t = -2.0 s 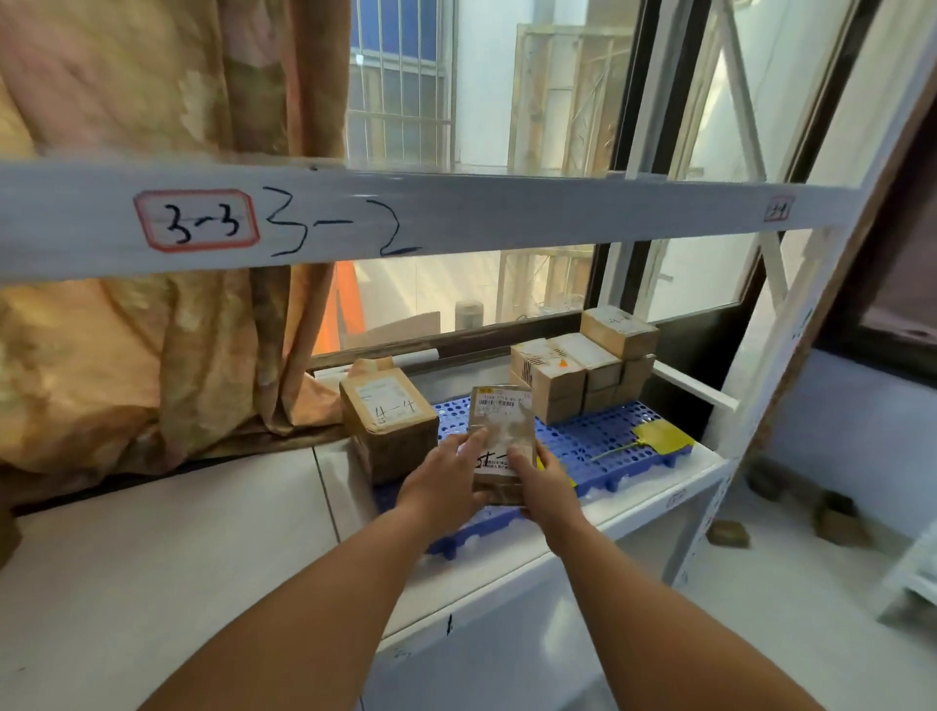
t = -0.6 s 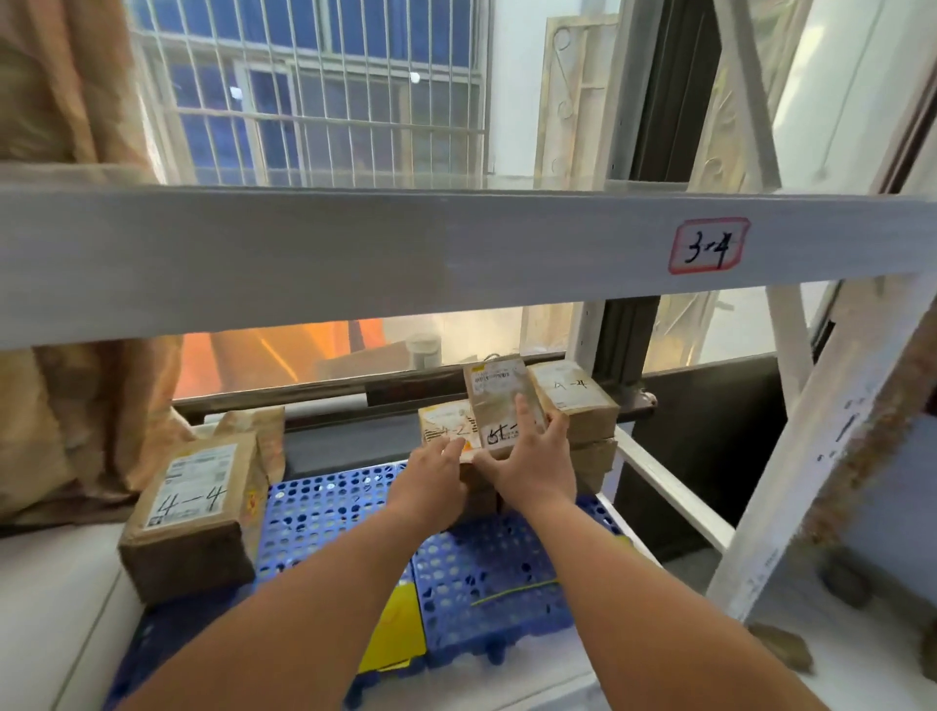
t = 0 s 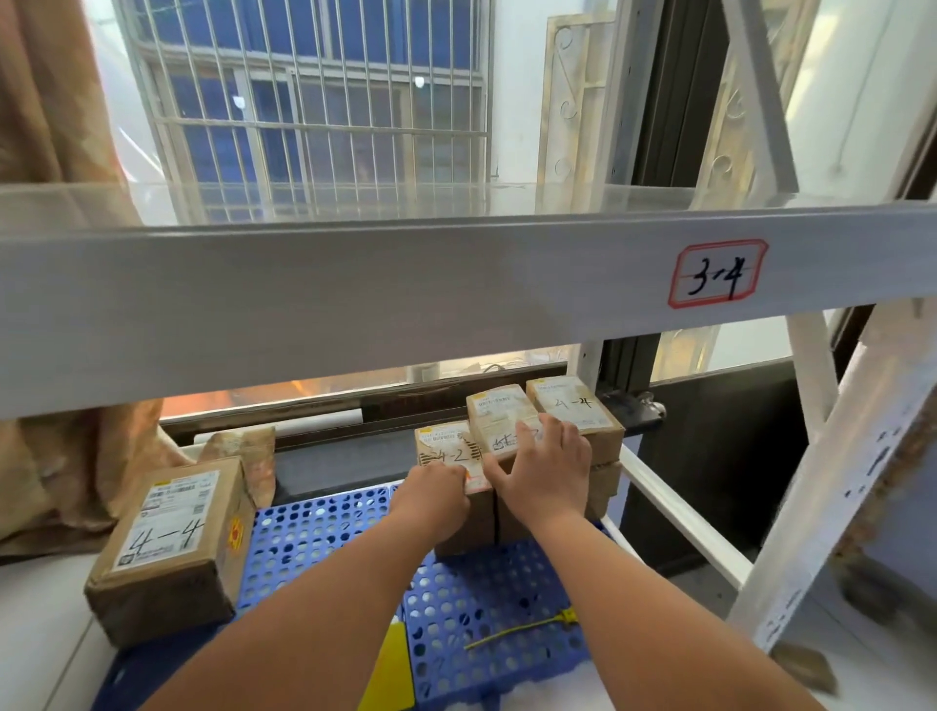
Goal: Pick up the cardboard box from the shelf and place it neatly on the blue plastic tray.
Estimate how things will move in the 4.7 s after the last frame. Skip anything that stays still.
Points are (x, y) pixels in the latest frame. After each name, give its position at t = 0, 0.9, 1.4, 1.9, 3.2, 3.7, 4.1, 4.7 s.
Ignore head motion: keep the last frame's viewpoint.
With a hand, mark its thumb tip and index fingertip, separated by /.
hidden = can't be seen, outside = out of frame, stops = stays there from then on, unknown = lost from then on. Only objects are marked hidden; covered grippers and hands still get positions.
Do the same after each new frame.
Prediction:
small cardboard box with white label: (507, 425) (519, 421) (523, 420) (532, 427) stops
left hand: (458, 487)/(459, 480) (464, 476)/(465, 469) (453, 491)/(458, 451) (238, 530)/(264, 496) outside outside outside outside
right hand: (487, 447)/(519, 413) (494, 449)/(523, 404) (478, 468)/(498, 415) (277, 526)/(278, 498) outside outside outside outside

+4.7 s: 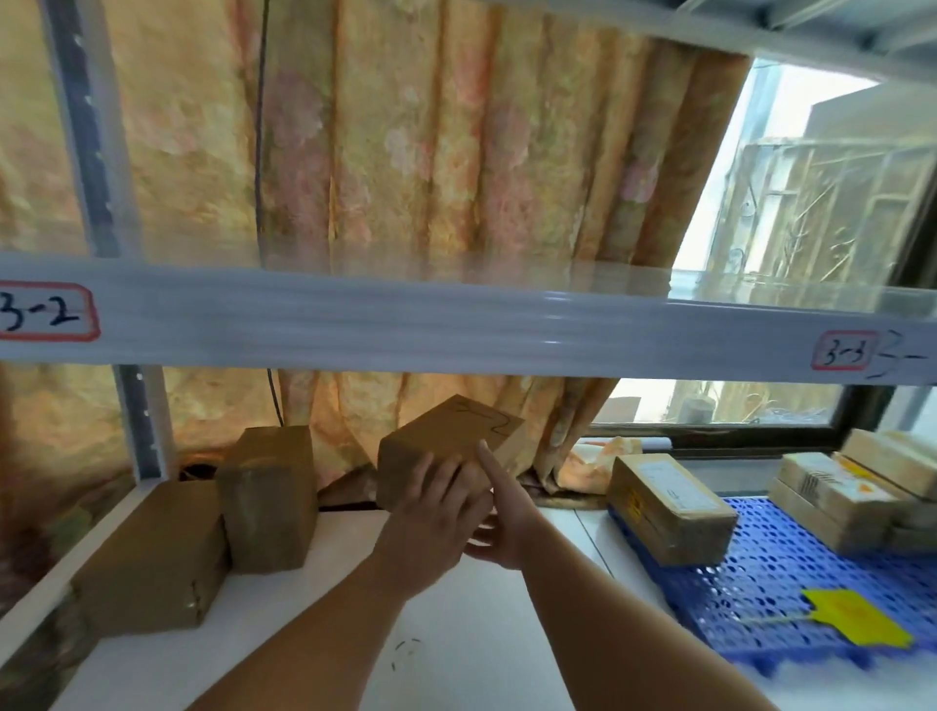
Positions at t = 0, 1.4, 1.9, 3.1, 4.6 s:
brown cardboard box marked 3-2: (447, 447) (655, 480) (784, 483) (753, 501) (804, 501)
left hand: (467, 527)/(483, 486) (690, 504)/(638, 491) (838, 510)/(806, 492) (706, 514)/(696, 516) (557, 545)/(539, 514)
right hand: (463, 441)/(470, 474) (689, 547)/(723, 491) (828, 551)/(861, 493) (741, 521)/(760, 492) (624, 539)/(594, 497)

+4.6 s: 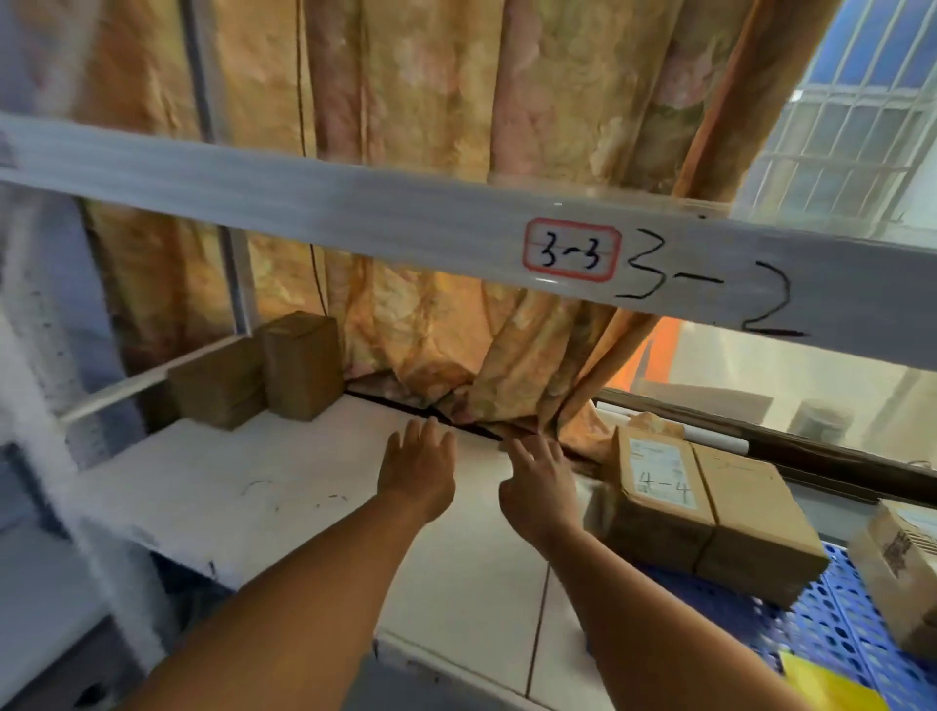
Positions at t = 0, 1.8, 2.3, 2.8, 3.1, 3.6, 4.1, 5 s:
plain brown cardboard box: (300, 364) (291, 355) (304, 364) (282, 377) (295, 381) (308, 388) (301, 408) (353, 428)
plain brown cardboard box: (220, 381) (197, 361) (195, 361) (193, 360) (195, 362) (204, 365) (173, 354) (228, 376)
left hand: (437, 456)/(446, 429) (161, 342)/(147, 353) unknown
right hand: (508, 477)/(500, 431) (244, 349)/(259, 317) (227, 413)/(252, 357) (217, 378)/(254, 335) (228, 386)/(277, 362) (253, 390)/(297, 379) (269, 392)/(302, 408) (272, 425)/(318, 404)

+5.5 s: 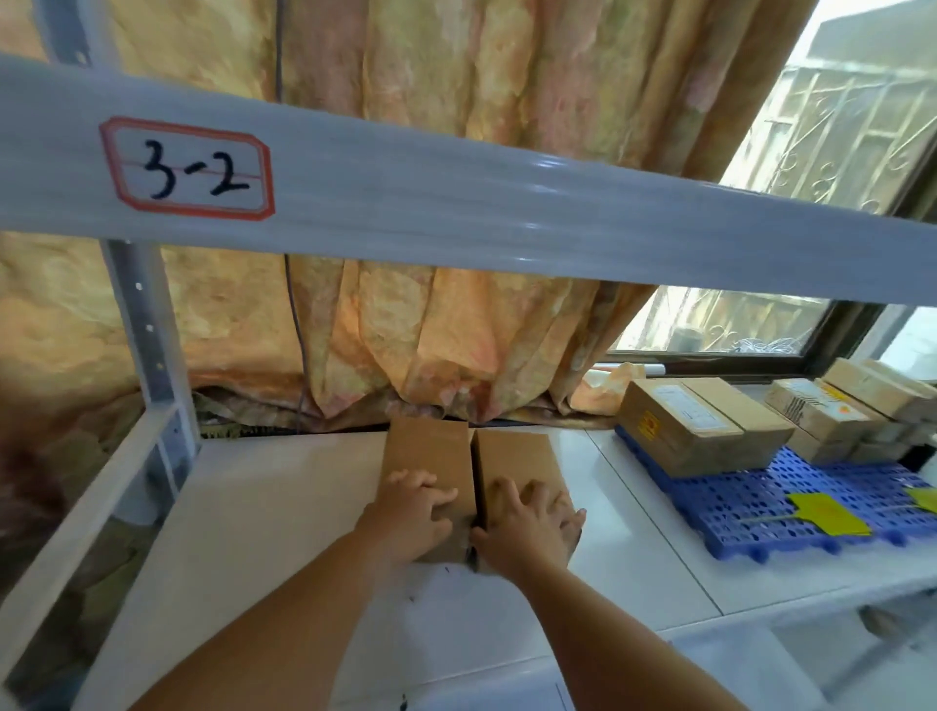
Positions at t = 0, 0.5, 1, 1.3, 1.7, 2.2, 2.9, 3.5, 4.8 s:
plain brown cardboard box: (521, 491) (632, 491) (656, 481) (654, 481) (654, 482) (659, 488) (756, 375) (780, 378) (789, 373)
plain brown cardboard box: (427, 481) (545, 478) (569, 473) (570, 478) (563, 479) (564, 475) (599, 448) (656, 411) (717, 368)
left hand: (450, 516)/(456, 481) (578, 501)/(559, 466) (621, 488)/(555, 448) (623, 498)/(557, 449) (613, 502)/(553, 450) (616, 486)/(550, 438) (651, 457)/(583, 422) (700, 428)/(646, 390) (760, 379)/(702, 345)
right hand: (474, 522)/(501, 481) (594, 516)/(610, 469) (631, 520)/(641, 454) (626, 520)/(641, 455) (626, 520)/(643, 457) (631, 522)/(652, 460) (725, 404)/(751, 360) (755, 399)/(768, 369) (773, 381)/(773, 356)

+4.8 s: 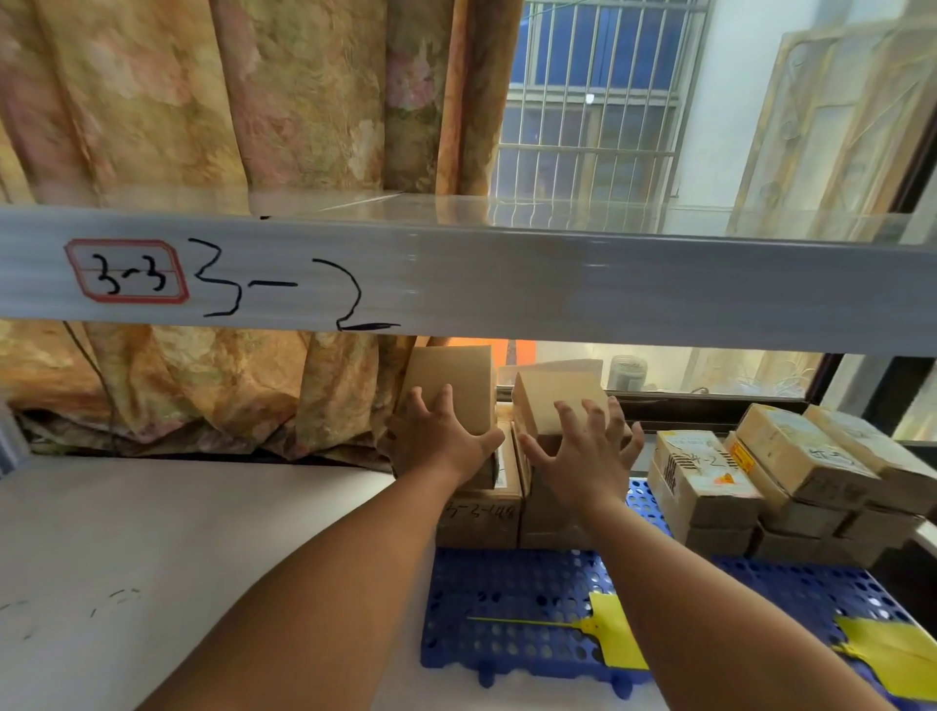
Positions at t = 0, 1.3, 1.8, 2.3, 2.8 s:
plain brown cardboard box: (447, 410) (479, 428) stops
left hand: (500, 427)/(443, 381) (523, 420)/(479, 396) (517, 421)/(480, 395) (517, 424)/(486, 401) (505, 409)/(474, 393)
right hand: (523, 431)/(558, 398) (539, 468)/(557, 408) (546, 466)/(556, 407) (562, 461)/(556, 407) (564, 461)/(560, 403)

